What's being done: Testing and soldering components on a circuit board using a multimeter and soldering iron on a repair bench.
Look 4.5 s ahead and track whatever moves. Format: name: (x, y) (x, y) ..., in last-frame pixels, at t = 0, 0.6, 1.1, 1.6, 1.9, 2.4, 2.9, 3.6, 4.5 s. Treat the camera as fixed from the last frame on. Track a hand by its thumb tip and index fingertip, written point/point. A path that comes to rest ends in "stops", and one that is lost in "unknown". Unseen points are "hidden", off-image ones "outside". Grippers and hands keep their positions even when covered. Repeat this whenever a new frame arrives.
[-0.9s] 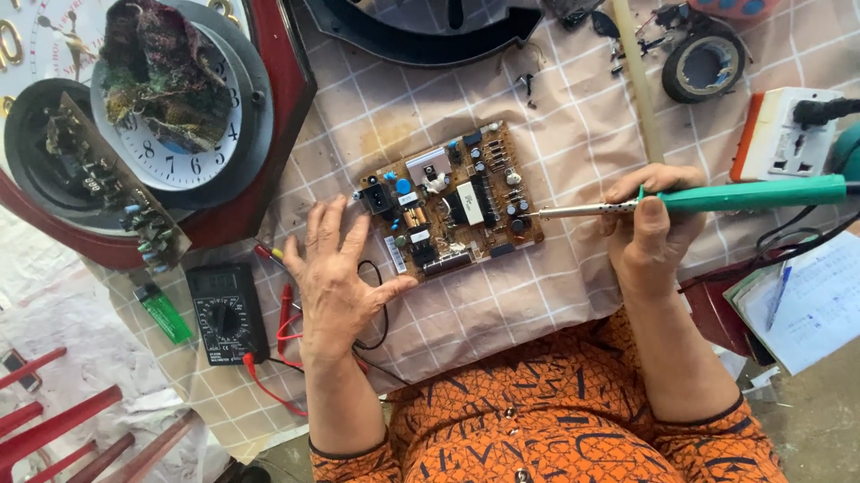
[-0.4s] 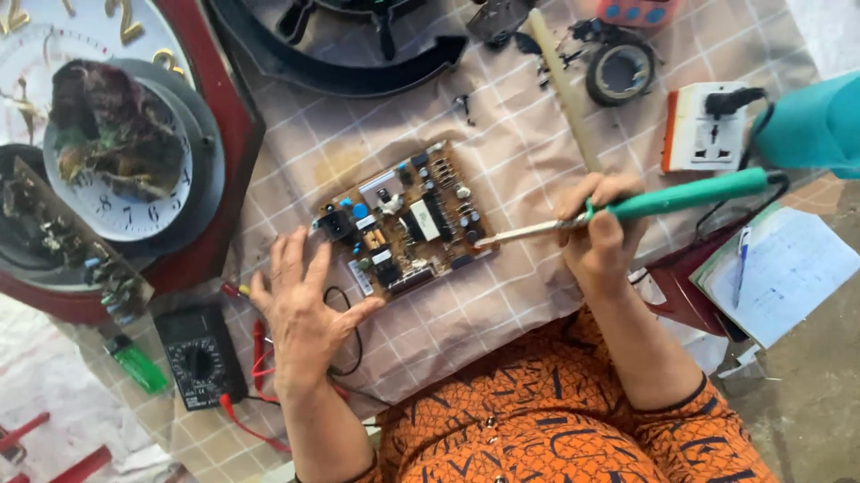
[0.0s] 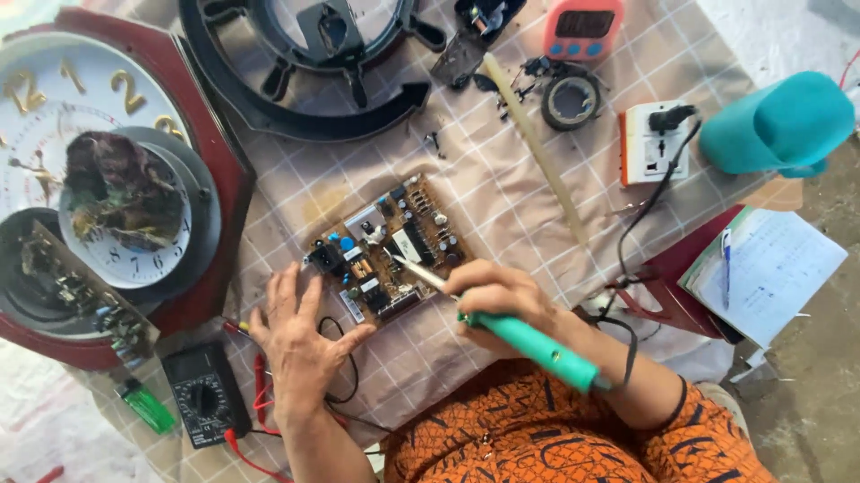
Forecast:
green-handled soldering iron: (494, 322) (478, 189) (527, 248) (523, 263) (525, 268) (520, 281) (499, 321) (539, 281) (537, 299)
right hand: (460, 330)/(460, 307) (484, 192)/(469, 172) (517, 249)/(515, 233) (500, 264)/(509, 249) (499, 268)/(508, 252) (495, 283)/(500, 268) (477, 323)/(483, 304) (520, 282)/(524, 270) (516, 297)/(521, 284)

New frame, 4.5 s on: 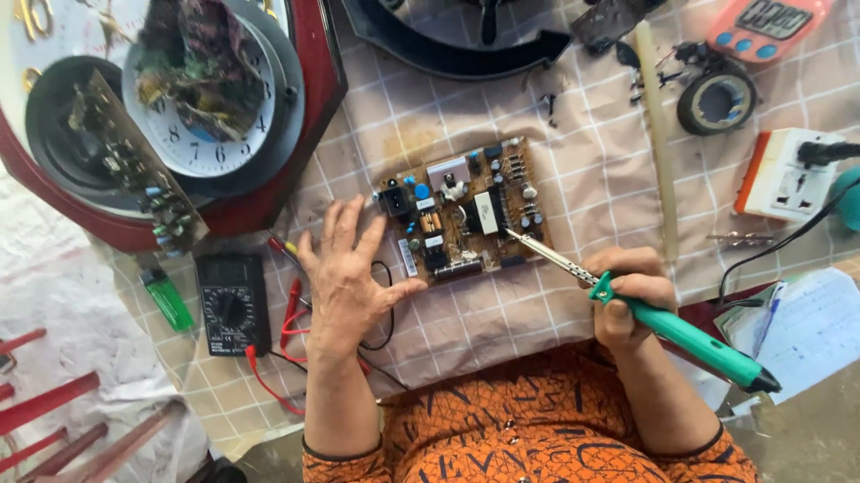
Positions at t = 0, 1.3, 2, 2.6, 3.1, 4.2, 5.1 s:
green-handled soldering iron: (640, 310) (657, 262) (643, 264) (641, 264) (658, 263) (560, 314) (558, 313)
right hand: (619, 302)/(620, 289) (631, 252)/(633, 241) (622, 252)/(619, 245) (619, 253)/(616, 246) (629, 250)/(631, 245) (535, 311)/(538, 299) (536, 309)/(538, 301)

